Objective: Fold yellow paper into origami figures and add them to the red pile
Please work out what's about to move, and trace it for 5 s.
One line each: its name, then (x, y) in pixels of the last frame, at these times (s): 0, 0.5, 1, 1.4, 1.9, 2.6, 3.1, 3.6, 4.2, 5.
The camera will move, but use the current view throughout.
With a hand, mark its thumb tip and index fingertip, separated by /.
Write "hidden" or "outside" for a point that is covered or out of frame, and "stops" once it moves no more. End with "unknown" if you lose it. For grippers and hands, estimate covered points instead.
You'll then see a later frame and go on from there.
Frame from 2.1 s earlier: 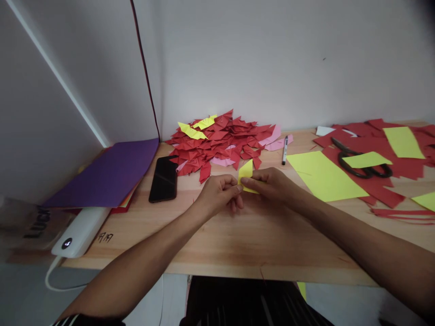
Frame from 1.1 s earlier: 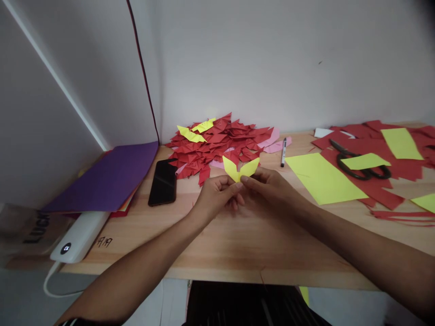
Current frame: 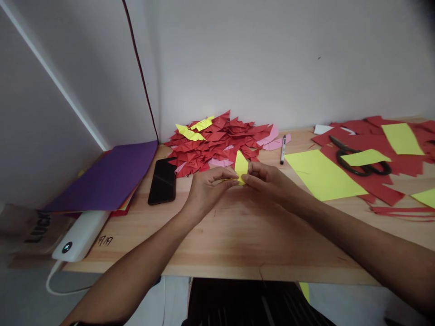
left hand: (239, 180)/(240, 179) (238, 180)/(237, 180) (239, 182)/(232, 180) (238, 179)/(232, 171) (241, 182)/(239, 175) (239, 181)/(237, 178) (239, 181)/(237, 174) (237, 179)/(234, 176) (237, 178)/(238, 177) (237, 178)/(234, 173)
right hand: (243, 178)/(247, 182) (241, 179)/(248, 182) (241, 180)/(245, 185) (244, 175)/(252, 179) (246, 173)/(255, 177) stops

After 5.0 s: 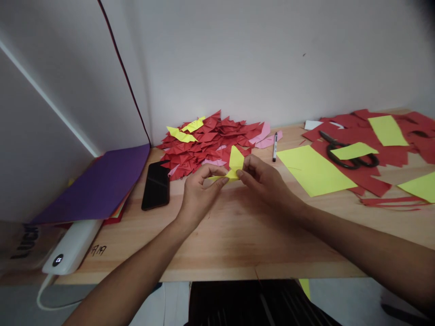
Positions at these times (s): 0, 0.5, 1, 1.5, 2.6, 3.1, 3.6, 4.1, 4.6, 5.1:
folded yellow paper figure: (234, 168) (234, 168) (234, 167) (233, 169) (233, 168) (231, 170) (230, 172) stops
right hand: (239, 173)/(248, 177) (239, 173)/(248, 178) (239, 172)/(248, 177) (238, 175)/(245, 177) (238, 175)/(246, 178) (236, 177)/(243, 180) (235, 177)/(240, 180) (232, 180)/(238, 188) (232, 184)/(235, 188) (232, 185)/(237, 189)

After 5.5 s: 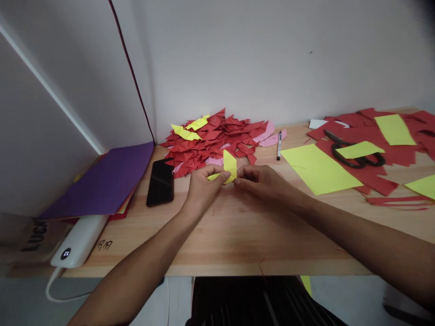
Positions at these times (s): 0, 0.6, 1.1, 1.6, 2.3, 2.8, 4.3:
folded yellow paper figure: (228, 170) (232, 171) (232, 171) (238, 183) (244, 187) (243, 182) (245, 167)
left hand: (231, 173)/(229, 176) (235, 177)/(231, 178) (234, 181)/(233, 184) (237, 182)/(234, 181) (239, 188)/(237, 192) (239, 183)/(242, 181) (247, 173)/(245, 177)
right hand: (236, 182)/(239, 186) (236, 181)/(243, 189) (236, 182)/(239, 189) (244, 181)/(237, 180) (245, 183)/(235, 181) (240, 181)/(237, 186) (250, 154)/(249, 170)

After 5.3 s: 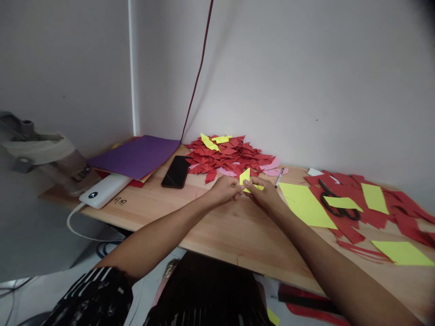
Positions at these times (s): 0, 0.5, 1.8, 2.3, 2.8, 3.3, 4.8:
right hand: (244, 183)/(247, 191) (247, 182)/(250, 189) (245, 182)/(252, 190) (249, 177)/(253, 190) (247, 179)/(257, 190) (246, 182)/(254, 191) (246, 181)/(250, 190)

